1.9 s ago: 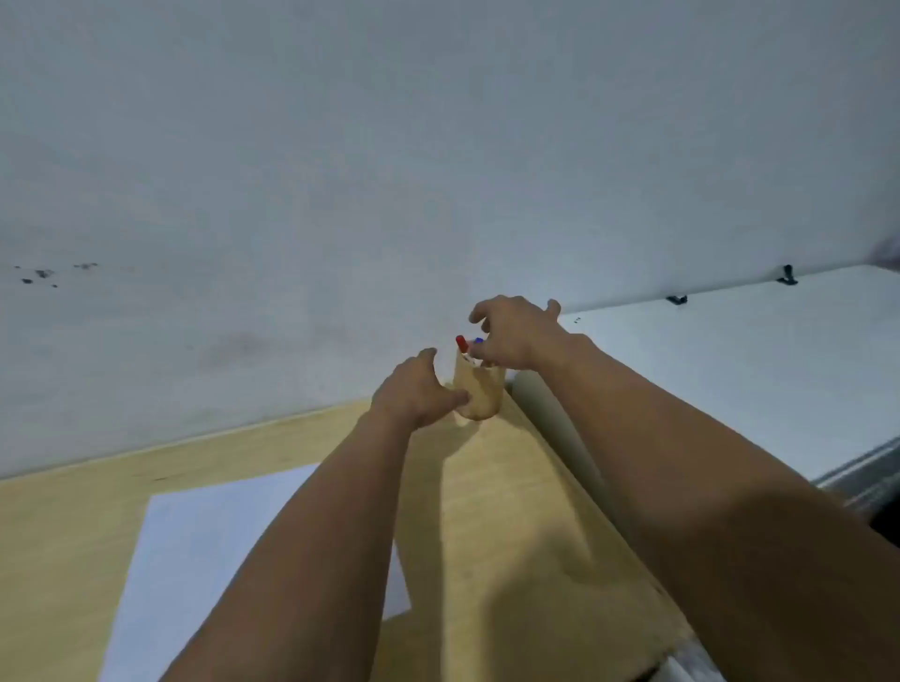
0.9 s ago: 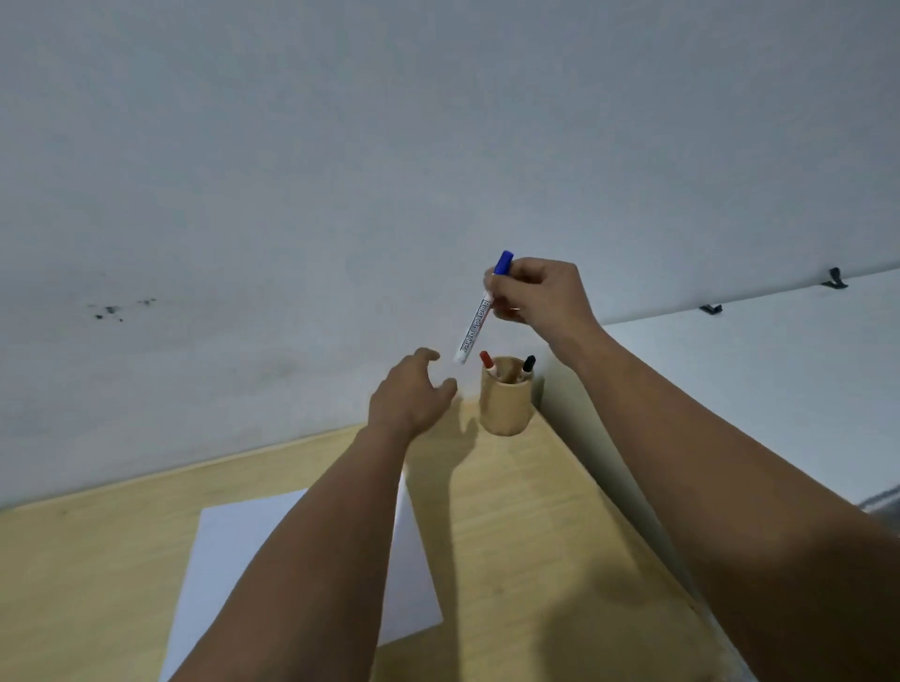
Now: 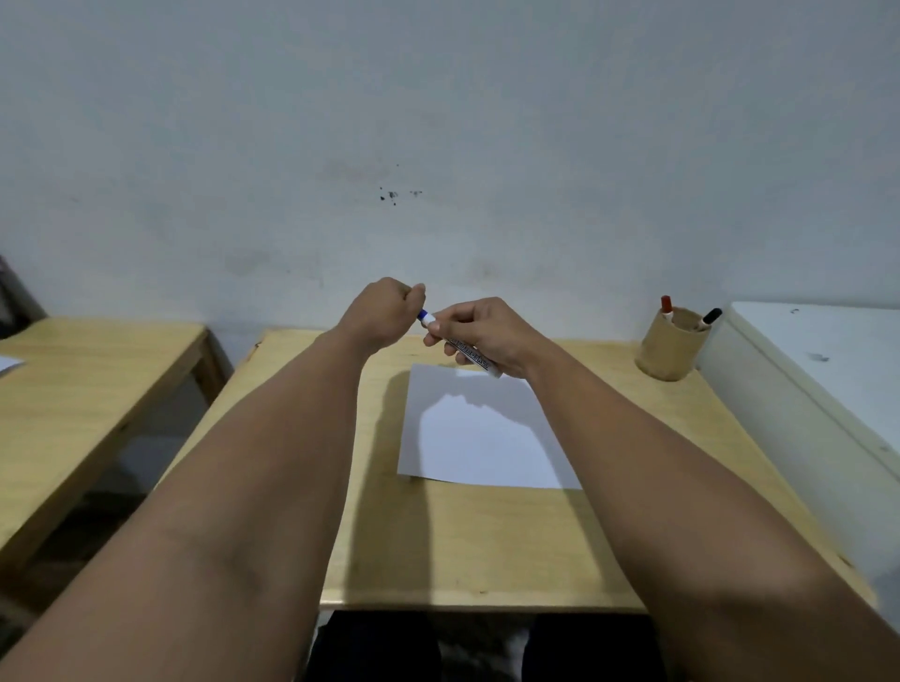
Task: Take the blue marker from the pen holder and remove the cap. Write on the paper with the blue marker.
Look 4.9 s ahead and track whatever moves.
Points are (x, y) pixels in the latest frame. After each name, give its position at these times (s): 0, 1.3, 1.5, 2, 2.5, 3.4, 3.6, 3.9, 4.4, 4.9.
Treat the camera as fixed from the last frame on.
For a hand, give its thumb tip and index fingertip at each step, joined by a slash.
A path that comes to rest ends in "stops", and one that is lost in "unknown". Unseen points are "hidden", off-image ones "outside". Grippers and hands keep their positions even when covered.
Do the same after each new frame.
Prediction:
blue marker (white barrel): (464, 347) (538, 310) (522, 342) (484, 414) (462, 345) (448, 361) (443, 361) (443, 360) (462, 337) (459, 330)
blue marker cap: (422, 315) (389, 374) (391, 373) (389, 371) (389, 371) (389, 371) (389, 371) (389, 371) (389, 371) (395, 332)
left hand: (418, 287)/(396, 312) (389, 351)/(367, 360) (386, 373)/(383, 371) (427, 471)/(418, 419) (428, 468)/(418, 417) (425, 463)/(392, 393) (425, 463)/(393, 393) (425, 462)/(392, 392) (393, 368)/(389, 345) (392, 323)/(397, 325)
right hand: (434, 330)/(430, 336) (508, 310)/(507, 303) (501, 334)/(492, 339) (461, 412)/(468, 389) (434, 329)/(435, 351) (424, 358)/(427, 376) (419, 360)/(420, 375) (418, 363)/(421, 378) (422, 329)/(434, 338) (465, 338)/(462, 329)

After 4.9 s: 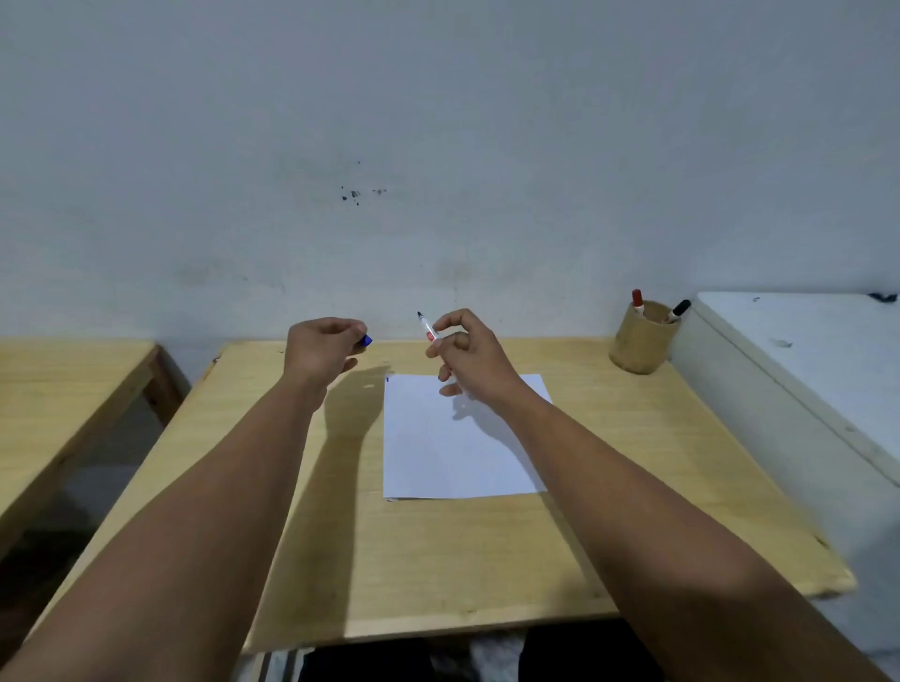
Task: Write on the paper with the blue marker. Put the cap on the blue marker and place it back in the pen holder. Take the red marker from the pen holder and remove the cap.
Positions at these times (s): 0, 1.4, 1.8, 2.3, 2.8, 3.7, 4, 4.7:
blue marker (white barrel): (432, 335) (679, 246) (662, 291) (647, 305) stops
blue marker cap: (364, 340) (686, 204) (666, 263) (647, 297) (641, 291) stops
red marker (white barrel): (638, 309) (638, 309) (638, 309) (638, 309) (683, 241) (416, 336) (471, 334) (470, 332)
red marker cap: (637, 297) (637, 297) (637, 297) (637, 297) (693, 185) (285, 310) (306, 334) (348, 382)
left hand: (360, 331)/(365, 333) (632, 303)/(609, 271) (662, 341)/(621, 299) (665, 344)/(632, 316) (628, 277)/(615, 276) (285, 279)/(286, 324) (359, 350)/(334, 372) (386, 443)/(375, 409)
right hand: (437, 343)/(435, 334) (674, 231)/(681, 222) (657, 288)/(663, 274) (636, 298)/(648, 305) (684, 194)/(683, 204) (417, 333)/(416, 341) (472, 329)/(454, 315) (450, 324)/(439, 327)

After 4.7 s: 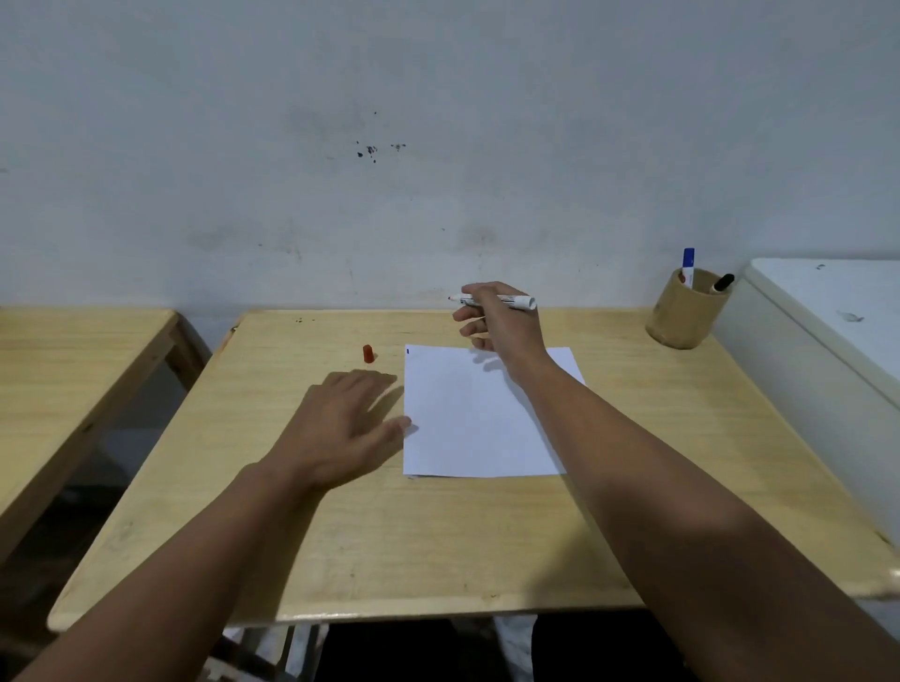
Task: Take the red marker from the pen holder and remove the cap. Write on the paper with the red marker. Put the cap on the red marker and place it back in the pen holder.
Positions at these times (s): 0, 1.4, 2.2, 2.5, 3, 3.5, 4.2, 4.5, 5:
red marker (white barrel): (496, 301) (446, 339) (453, 333) (457, 306) (507, 318) (514, 311) (553, 319) (645, 245) (736, 228)
red marker cap: (368, 353) (368, 353) (368, 353) (360, 348) (409, 295) (459, 280) (511, 288) (639, 213) (759, 189)
left hand: (406, 418)/(395, 381) (420, 450)/(393, 379) (370, 354)/(358, 322) (362, 353)/(366, 346) (398, 293)/(409, 292) (449, 273)/(460, 275) (504, 284)/(509, 290) (627, 214)/(627, 201) (697, 311)/(659, 254)
right hand: (476, 292)/(463, 295) (420, 341)/(428, 356) (407, 320)/(427, 342) (430, 316)/(445, 284) (511, 282)/(474, 303) (525, 329)/(509, 298) (546, 323)/(539, 303) (643, 260)/(642, 257) (730, 223)/(739, 222)

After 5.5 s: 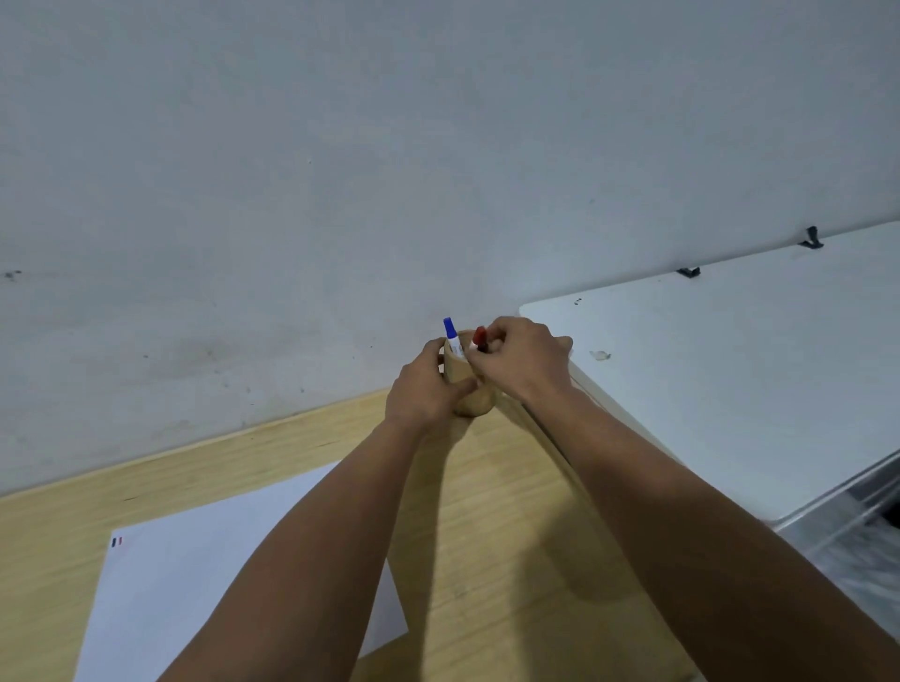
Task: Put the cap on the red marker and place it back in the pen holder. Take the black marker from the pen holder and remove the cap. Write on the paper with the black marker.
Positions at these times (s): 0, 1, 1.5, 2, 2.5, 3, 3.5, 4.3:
black marker (white barrel): (437, 384) (292, 476) (42, 564) (231, 464) (231, 433) (178, 494) (182, 506) (180, 503)
black marker cap: (422, 367) (210, 432) outside outside outside stops
left hand: (480, 384)/(457, 345) (124, 358)/(170, 416) outside (4, 519)/outside (32, 596)/outside outside/(104, 607) outside/(55, 603) outside/(60, 607)
right hand: (470, 341)/(484, 350) (231, 452)/(220, 451) outside (207, 439)/(206, 435) (192, 410)/(181, 441) (134, 498)/(145, 522) (142, 520)/(164, 537) (136, 516)/(153, 539)

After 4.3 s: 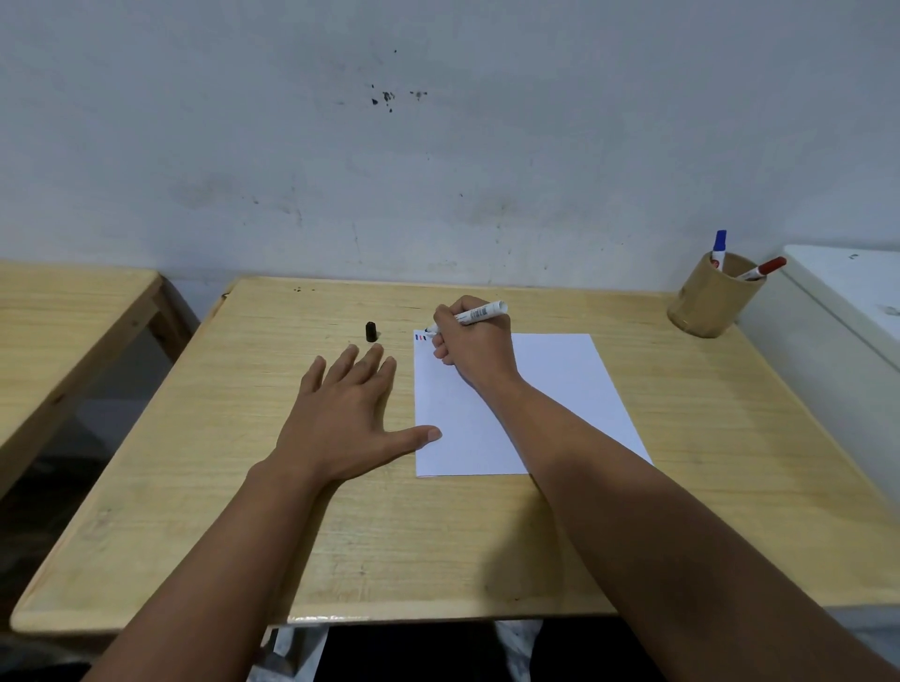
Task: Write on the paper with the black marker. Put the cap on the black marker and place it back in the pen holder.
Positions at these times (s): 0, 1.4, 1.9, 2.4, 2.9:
black marker (white barrel): (471, 316) (537, 312) (568, 310) (608, 280) (806, 185)
black marker cap: (371, 332) (482, 264) (536, 278) (589, 257) (841, 123)
left hand: (438, 428)/(395, 356) (474, 253)/(472, 259) (531, 267)/(528, 278) (583, 242)/(576, 261) (709, 261)/(677, 213)
right hand: (439, 315)/(448, 336) (533, 307)/(529, 289) (562, 309)/(561, 292) (596, 278)/(595, 272) (815, 160)/(817, 147)

